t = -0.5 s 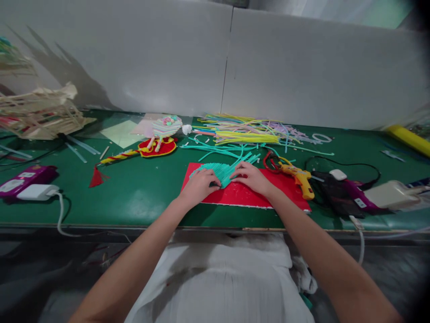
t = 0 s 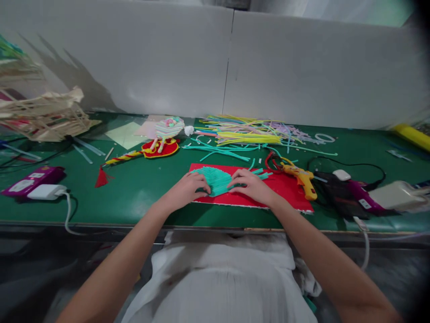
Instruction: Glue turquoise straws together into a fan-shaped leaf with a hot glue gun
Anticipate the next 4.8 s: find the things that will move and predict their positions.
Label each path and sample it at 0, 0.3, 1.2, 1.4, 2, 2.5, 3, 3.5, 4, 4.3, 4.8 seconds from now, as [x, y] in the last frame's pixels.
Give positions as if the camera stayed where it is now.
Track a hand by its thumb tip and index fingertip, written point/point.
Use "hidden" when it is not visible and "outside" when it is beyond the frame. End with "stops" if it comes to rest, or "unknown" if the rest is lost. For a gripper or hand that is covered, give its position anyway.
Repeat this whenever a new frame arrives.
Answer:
turquoise pipe-cleaner leaf: [216, 180] [212, 181] stops
left hand: [208, 194]/[209, 195] [195, 185]/[199, 178] [183, 192]/[180, 173] [184, 193]/[183, 174] [187, 193]/[189, 176] [184, 193]/[186, 178] [194, 189]/[188, 175] [194, 189]/[189, 175] [190, 189]/[190, 175] [194, 191]/[191, 175] [195, 192]/[191, 176]
right hand: [231, 192]/[228, 189] [227, 191]/[225, 189] [225, 191]/[226, 189] [226, 192]/[226, 189] [225, 192]/[227, 192] [225, 193]/[226, 192] [225, 193]/[226, 192] [225, 193]/[227, 193] [217, 197]/[218, 195] stops

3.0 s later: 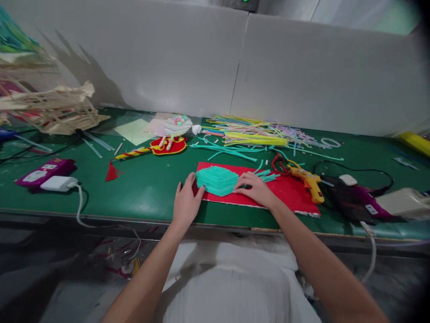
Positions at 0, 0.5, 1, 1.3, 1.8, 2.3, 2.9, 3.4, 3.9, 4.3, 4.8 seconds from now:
turquoise pipe-cleaner leaf: [218, 180] [218, 181] [217, 181] [218, 181] [218, 181] [220, 181] [222, 179] [222, 182] [225, 182] [230, 166] [240, 162]
left hand: [203, 186]/[197, 173] [203, 187]/[198, 173] [198, 187]/[198, 173] [203, 189]/[200, 173] [204, 190]/[200, 174] [206, 189]/[206, 177] [225, 208]/[232, 193] [203, 185]/[205, 173] [203, 176]/[203, 171] [215, 158]/[206, 152] [218, 151]/[217, 148]
right hand: [233, 192]/[234, 191] [233, 192]/[235, 192] [225, 196]/[227, 194] [225, 196]/[227, 194] [225, 195]/[227, 194] [232, 190]/[233, 190] [241, 189]/[242, 190] [247, 183]/[246, 183] [250, 177]/[248, 179] [274, 167]/[263, 177] [272, 152]/[258, 146]

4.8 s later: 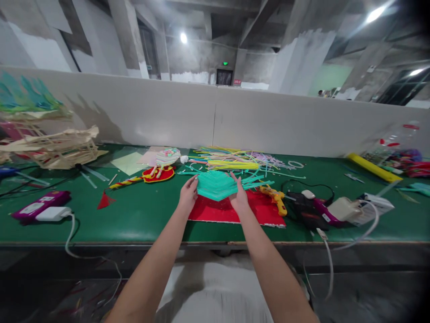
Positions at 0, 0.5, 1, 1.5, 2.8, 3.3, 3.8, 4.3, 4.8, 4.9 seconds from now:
right hand: [240, 175]/[231, 171] [235, 178]/[230, 173] [231, 181]/[231, 178] [230, 181]/[233, 182] [241, 178]/[241, 181] [233, 180]/[232, 180] [231, 182]/[233, 180] [232, 182]/[234, 183] stops

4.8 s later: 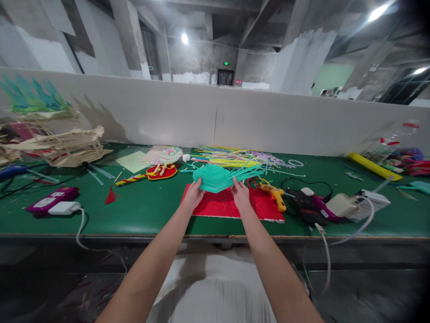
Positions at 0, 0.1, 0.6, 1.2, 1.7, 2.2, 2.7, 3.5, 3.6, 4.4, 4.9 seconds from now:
turquoise pipe-cleaner leaf: [215, 178] [216, 178] [218, 181] [219, 180] [220, 180] [218, 183] [213, 194] [210, 200] [210, 200] [213, 196] [218, 186]
single turquoise pipe cleaner: hidden hidden hidden hidden hidden hidden hidden hidden hidden [248, 169] [238, 178]
left hand: [202, 177]/[202, 174] [203, 178]/[203, 175] [207, 179]/[208, 177] [203, 176]/[207, 177] [209, 179]/[211, 179] [205, 180]/[201, 172] [198, 188]/[197, 178] [192, 193]/[194, 187] [194, 192]/[193, 188] [202, 185]/[197, 183] [203, 181]/[202, 178]
right hand: [234, 179]/[235, 181] [234, 179]/[236, 181] [234, 179]/[235, 177] [236, 176]/[230, 173] [238, 175]/[229, 172] [239, 177]/[238, 175] [253, 169]/[258, 166] [210, 176]/[208, 174] [210, 176]/[209, 175] [257, 178]/[257, 178] [248, 182]/[249, 183]

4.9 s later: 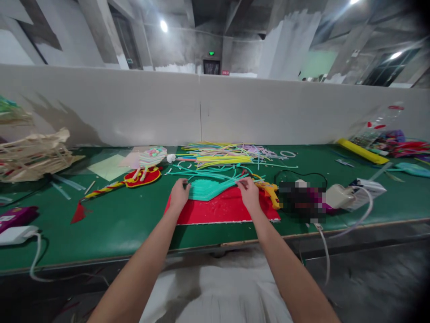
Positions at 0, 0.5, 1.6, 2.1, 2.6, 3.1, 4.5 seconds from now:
turquoise pipe-cleaner leaf: [207, 188] [208, 189] [199, 195] [202, 196] [202, 195] [204, 195] [200, 190]
single turquoise pipe cleaner: [226, 179] [225, 182] [214, 200] [215, 209] stops
yellow hot glue gun: [270, 190] [270, 190] [270, 190] [262, 188] [273, 186] [251, 180] [224, 189]
left hand: [189, 184]/[189, 181] [188, 187]/[189, 184] [180, 195]/[182, 194] [192, 208]/[194, 207] [190, 206]/[191, 201] [192, 206]/[190, 201] [194, 196]/[197, 193]
right hand: [239, 181]/[240, 182] [232, 188]/[232, 188] [226, 197]/[228, 199] [251, 192]/[255, 193] [269, 191]/[275, 194] [238, 190]/[252, 187] [222, 202]/[227, 192]

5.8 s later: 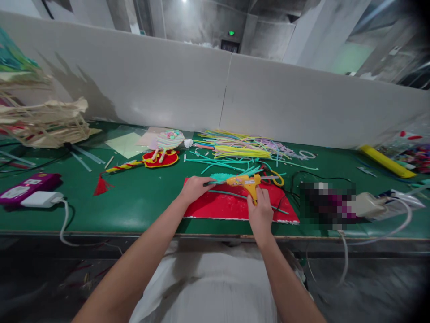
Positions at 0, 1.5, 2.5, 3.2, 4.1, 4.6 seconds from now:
turquoise pipe-cleaner leaf: [220, 178] [224, 178] [219, 184] [213, 186] [208, 190] [209, 190]
single turquoise pipe cleaner: [242, 196] [242, 196] [242, 196] [241, 201] [221, 201] [224, 204]
yellow hot glue gun: [249, 182] [266, 184] [284, 189] [281, 193] stops
left hand: [214, 184]/[216, 183] [214, 184]/[215, 183] [204, 189]/[208, 188] [197, 192]/[201, 190] [188, 191]/[193, 189] [195, 202]/[197, 197]
right hand: [251, 196]/[253, 185] [266, 197]/[269, 188] [277, 194]/[290, 188] [244, 201]/[243, 202] [233, 203]/[231, 203] [234, 209]/[231, 207]

